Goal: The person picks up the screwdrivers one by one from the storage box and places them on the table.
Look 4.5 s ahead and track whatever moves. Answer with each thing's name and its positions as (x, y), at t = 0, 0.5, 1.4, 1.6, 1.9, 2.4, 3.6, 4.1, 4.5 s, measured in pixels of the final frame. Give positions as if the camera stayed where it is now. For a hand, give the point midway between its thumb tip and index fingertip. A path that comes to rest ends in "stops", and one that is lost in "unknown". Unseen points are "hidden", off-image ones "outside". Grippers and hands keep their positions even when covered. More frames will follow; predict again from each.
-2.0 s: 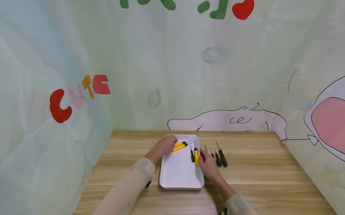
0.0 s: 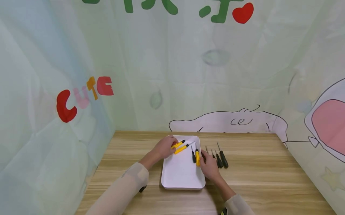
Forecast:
yellow-handled screwdriver: (181, 143) (178, 141) (166, 139) (164, 140) (161, 142) (160, 149) (158, 154) stops
left hand: (171, 146) (168, 145) (158, 144) (156, 145) (153, 147) (152, 153) (151, 158) stops

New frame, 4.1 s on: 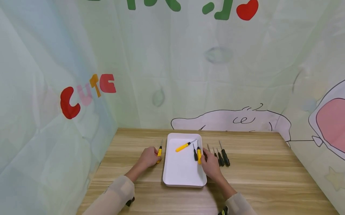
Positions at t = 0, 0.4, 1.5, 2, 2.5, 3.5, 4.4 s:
left hand: (153, 156) (153, 155) (156, 141) (159, 140) (163, 141) (173, 143) (177, 146)

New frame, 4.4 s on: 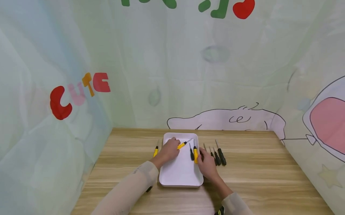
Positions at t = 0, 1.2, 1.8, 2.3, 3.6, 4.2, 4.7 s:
yellow-handled screwdriver: (183, 145) (183, 146) (183, 147) (182, 147) (171, 136) (164, 134) (161, 134)
left hand: (173, 146) (173, 150) (173, 150) (172, 150) (162, 141) (156, 138) (154, 138)

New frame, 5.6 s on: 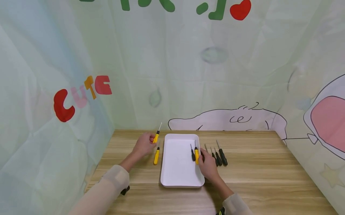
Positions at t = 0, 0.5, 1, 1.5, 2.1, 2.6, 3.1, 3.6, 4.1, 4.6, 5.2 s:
yellow-handled screwdriver: (157, 136) (154, 138) (152, 143) (151, 148) (153, 151) (153, 151) (154, 151) (150, 153) stops
left hand: (150, 140) (147, 144) (146, 148) (144, 153) (145, 156) (146, 156) (146, 155) (146, 147) (151, 141) (157, 140) (165, 141)

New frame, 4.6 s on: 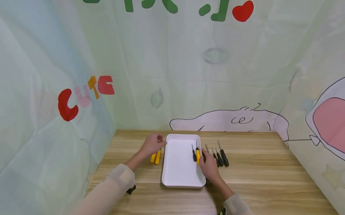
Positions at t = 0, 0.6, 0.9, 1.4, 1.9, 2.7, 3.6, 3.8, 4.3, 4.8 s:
left hand: (159, 140) (167, 141) (171, 143) (178, 146) (181, 148) (186, 152) (188, 154) (188, 154) (188, 154) (188, 151)

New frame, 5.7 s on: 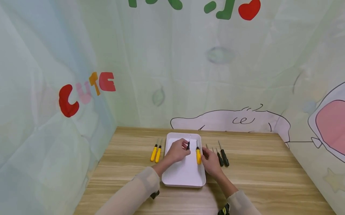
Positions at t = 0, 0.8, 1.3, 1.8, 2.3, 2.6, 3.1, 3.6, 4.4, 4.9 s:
small black screwdriver: (189, 144) (182, 142) (177, 139) (167, 133) (162, 132) (159, 134) (153, 137) (152, 142) (149, 148) (149, 149)
left hand: (183, 147) (176, 145) (170, 143) (161, 136) (156, 136) (152, 137) (147, 140) (145, 145) (143, 150) (143, 151)

